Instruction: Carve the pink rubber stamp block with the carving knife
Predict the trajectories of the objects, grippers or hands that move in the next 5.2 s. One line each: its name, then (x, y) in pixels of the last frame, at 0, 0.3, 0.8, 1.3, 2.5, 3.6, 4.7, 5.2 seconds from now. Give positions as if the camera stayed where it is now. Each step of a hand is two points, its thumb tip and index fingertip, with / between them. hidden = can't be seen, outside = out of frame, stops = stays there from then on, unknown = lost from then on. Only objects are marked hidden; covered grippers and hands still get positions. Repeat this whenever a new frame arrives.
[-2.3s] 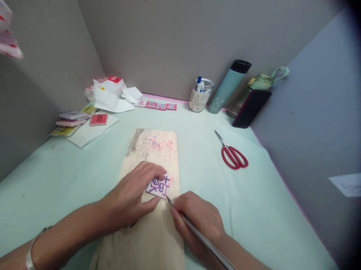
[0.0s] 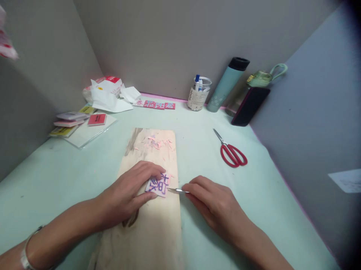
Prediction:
silver carving knife: (186, 193) (185, 195) (185, 197) (186, 196) (194, 189) (177, 198) (184, 196) (184, 195)
right hand: (193, 191)/(182, 194) (194, 192)/(182, 195) (191, 197)/(182, 201) (190, 195)/(181, 199) (185, 193)/(185, 195) (173, 199)/(173, 208) (188, 196)/(187, 204) (188, 193)/(188, 202)

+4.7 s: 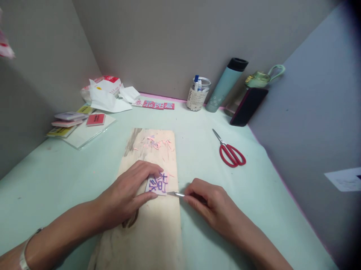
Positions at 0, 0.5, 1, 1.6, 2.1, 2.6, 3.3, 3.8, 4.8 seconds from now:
pink rubber stamp block with purple character: (157, 184) (157, 184) (157, 184) (157, 184) (157, 184) (157, 184) (155, 186) (154, 188) (185, 154)
silver carving knife: (184, 197) (184, 195) (185, 188) (184, 194) (184, 194) (186, 191) (198, 179) (173, 190) (200, 157)
left hand: (153, 189)/(161, 178) (154, 188)/(161, 178) (154, 189)/(160, 179) (154, 188)/(160, 179) (154, 189)/(160, 179) (154, 189)/(160, 179) (153, 190)/(160, 181) (152, 194)/(159, 182) (122, 230)/(127, 207)
right hand: (188, 196)/(187, 204) (187, 193)/(188, 202) (190, 188)/(188, 197) (187, 194)/(187, 202) (188, 194)/(189, 203) (189, 190)/(189, 199) (188, 185)/(190, 188) (163, 192)/(163, 183) (187, 153)/(185, 155)

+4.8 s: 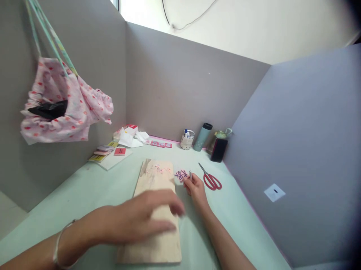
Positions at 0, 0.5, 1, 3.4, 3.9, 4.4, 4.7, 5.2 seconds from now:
pink rubber stamp block with purple character: (181, 176) (179, 177) (181, 176) hidden hidden (175, 179) (185, 173) (172, 181)
silver carving knife: (191, 178) (190, 184) (191, 184) hidden hidden (185, 176) (193, 179) (182, 178)

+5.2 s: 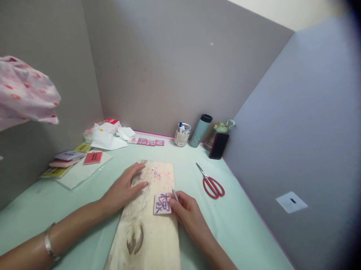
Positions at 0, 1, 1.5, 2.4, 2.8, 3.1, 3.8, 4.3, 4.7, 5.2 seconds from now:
pink rubber stamp block with purple character: (162, 204) (157, 200) stops
silver carving knife: (176, 197) (179, 192) (176, 194) (180, 205) (175, 208) (172, 207) (177, 200) (182, 201) stops
left hand: (146, 182)/(146, 167) (150, 207)/(162, 187) (152, 204)/(159, 188) (157, 205)/(159, 191) (156, 206)/(159, 192) (156, 206)/(159, 191) (157, 206)/(162, 191) stops
right hand: (169, 196)/(171, 203) (181, 193)/(176, 197) (178, 195)/(175, 199) (180, 206)/(175, 207) (178, 208)/(171, 208) (177, 207)/(170, 206) (183, 200)/(174, 201) stops

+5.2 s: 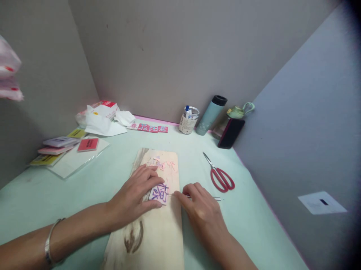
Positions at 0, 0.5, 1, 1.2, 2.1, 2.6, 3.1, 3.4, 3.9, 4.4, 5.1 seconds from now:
silver carving knife: (191, 197) (192, 202) (192, 200) (192, 199) (190, 197) (190, 204) (192, 201) (191, 199) (190, 196) (186, 196) (188, 192)
right hand: (189, 194)/(176, 196) (186, 198)/(176, 198) (189, 198)/(178, 196) (187, 196)/(178, 195) (187, 193)/(178, 200) (184, 201)/(176, 200) (189, 197)/(179, 196) (188, 195)/(178, 195) (186, 193)/(177, 197) (179, 193)/(177, 198) (174, 192)/(177, 197)

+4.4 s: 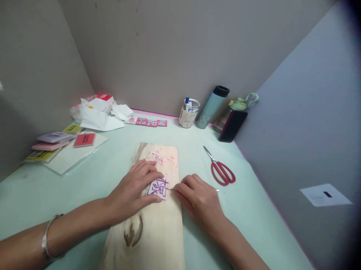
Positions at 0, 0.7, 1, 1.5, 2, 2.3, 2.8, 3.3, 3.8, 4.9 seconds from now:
right hand: (179, 187)/(177, 192) (174, 187)/(177, 191) (173, 186)/(176, 192) (175, 190)/(175, 191) (174, 191)/(177, 192) (175, 190)/(176, 192) (176, 191)/(176, 194) (180, 192)/(180, 197) (186, 192)/(183, 197) (181, 188)/(179, 195)

